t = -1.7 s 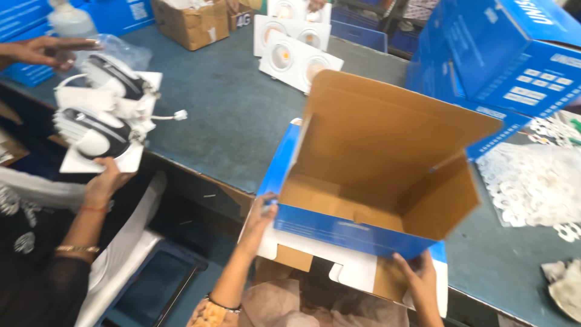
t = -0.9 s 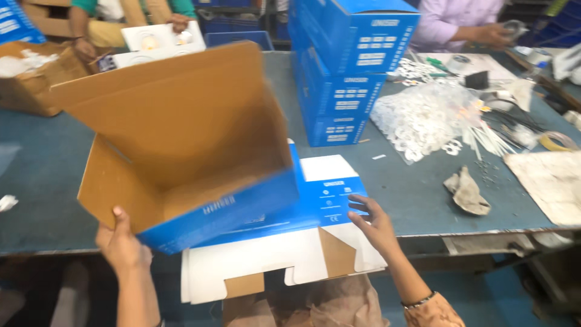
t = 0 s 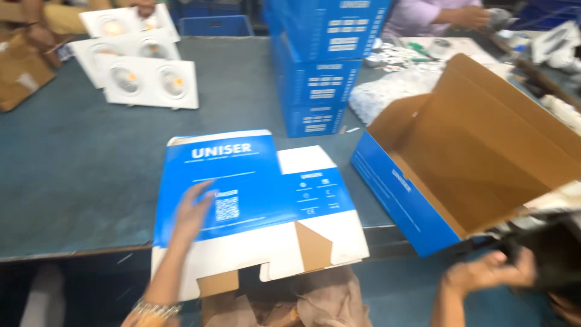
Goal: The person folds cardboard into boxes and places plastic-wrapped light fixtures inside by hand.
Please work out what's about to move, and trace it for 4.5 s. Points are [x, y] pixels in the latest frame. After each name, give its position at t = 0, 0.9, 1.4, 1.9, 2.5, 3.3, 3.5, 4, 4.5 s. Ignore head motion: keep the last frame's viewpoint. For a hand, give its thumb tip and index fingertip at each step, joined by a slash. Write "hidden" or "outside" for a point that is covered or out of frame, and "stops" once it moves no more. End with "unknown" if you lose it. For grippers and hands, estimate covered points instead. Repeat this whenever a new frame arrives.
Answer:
blue and white UNISER folding carton: [254, 209] [248, 212] [241, 145] [266, 104] [252, 109] [273, 167] [275, 171] [291, 179] [289, 184]
left hand: [214, 197]/[211, 184] [144, 259]/[145, 248] [6, 248]/[80, 206] [185, 236]/[210, 238] [169, 184]/[187, 168] [239, 256]/[236, 239] [192, 263]/[206, 235] [247, 166]/[234, 146] [283, 186]/[279, 162]
right hand: [495, 249]/[511, 246] [369, 207]/[365, 201] [374, 76]/[383, 72] outside [148, 47]/[102, 1] [198, 203]/[149, 143] [218, 213]/[155, 137] [222, 212]/[164, 131] [222, 222]/[154, 143]

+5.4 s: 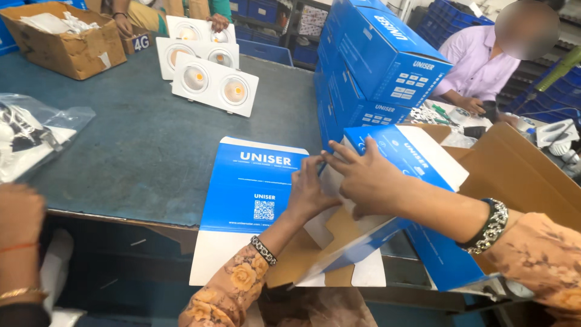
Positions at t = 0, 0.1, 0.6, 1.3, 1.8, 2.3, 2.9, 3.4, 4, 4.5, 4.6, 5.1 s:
blue and white UNISER folding carton: [372, 200] [373, 199] [383, 197] [392, 196] [395, 198] [387, 197] [326, 204] [320, 199] [317, 196] [321, 198] [323, 200] [340, 208]
left hand: [343, 202]/[321, 157] [342, 213]/[320, 163] [350, 215]/[330, 170] [346, 213]/[331, 170] [342, 225]/[325, 174] [284, 246]/[275, 235] [285, 222]/[272, 201] [291, 216]/[246, 166] [284, 215]/[241, 183] [272, 292]/[282, 265] [276, 278]/[287, 262] [328, 251]/[304, 225]
right hand: [361, 220]/[353, 198] [366, 219]/[361, 198] [378, 224]/[379, 210] [391, 229]/[394, 218] [395, 201]/[391, 159] [396, 190]/[390, 142] [358, 214]/[373, 168] [328, 212]/[329, 181] [322, 213]/[324, 186] [327, 212]/[332, 186] [337, 207]/[341, 185] [372, 263]/[400, 231]

